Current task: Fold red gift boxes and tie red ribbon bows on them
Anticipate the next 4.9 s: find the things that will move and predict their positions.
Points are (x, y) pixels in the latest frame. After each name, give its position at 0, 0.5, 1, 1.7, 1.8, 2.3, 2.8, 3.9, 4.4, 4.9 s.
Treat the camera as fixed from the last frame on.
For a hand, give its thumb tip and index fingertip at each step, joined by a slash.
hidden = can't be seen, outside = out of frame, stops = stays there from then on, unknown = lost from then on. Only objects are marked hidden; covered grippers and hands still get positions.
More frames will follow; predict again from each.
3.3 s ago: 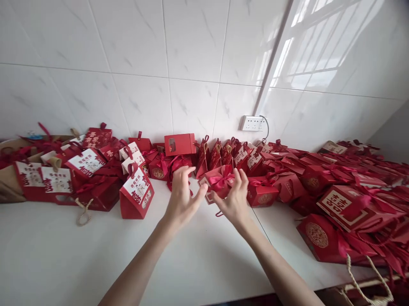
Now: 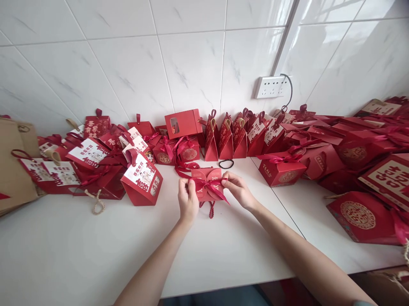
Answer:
red gift box with ribbon bow and cord handle: (207, 185) (206, 183) (212, 181) (215, 177) (215, 178) (213, 178) (212, 179) (222, 165) (228, 164) (214, 175)
left hand: (192, 179)/(191, 188) (193, 176)/(190, 186) (201, 178)/(197, 181) (212, 199)/(206, 206) (215, 202)/(209, 207) (189, 174)/(191, 182) (215, 193)/(216, 194) (185, 176)/(188, 179) (204, 183)/(205, 187) (199, 186)/(199, 176)
right hand: (222, 180)/(227, 186) (218, 186)/(222, 179) (214, 199)/(223, 159) (214, 192)/(227, 155) (214, 194)/(226, 155) (213, 195)/(224, 157) (211, 195)/(223, 159) (240, 164)/(230, 158) (247, 158)/(231, 160) (213, 195)/(228, 157)

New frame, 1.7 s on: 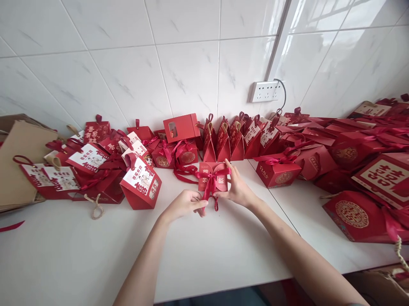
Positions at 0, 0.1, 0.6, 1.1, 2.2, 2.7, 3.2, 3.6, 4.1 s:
red gift box with ribbon bow and cord handle: (213, 179) (212, 180) (210, 181) (210, 182) (219, 168) (225, 167) (212, 178) (211, 178) (235, 166)
left hand: (210, 201)/(205, 208) (213, 204)/(207, 209) (188, 177)/(189, 185) (212, 195)/(214, 197) (184, 179)/(187, 182) (202, 186)/(203, 190) (197, 189)/(198, 179) (198, 189)/(199, 180) (207, 197)/(206, 178)
right hand: (212, 195)/(224, 157) (212, 196)/(223, 158) (211, 198)/(221, 159) (209, 198)/(220, 162) (236, 166)/(227, 161) (243, 160)/(228, 163) (211, 197)/(225, 160) (211, 198)/(224, 161) (241, 163)/(221, 165)

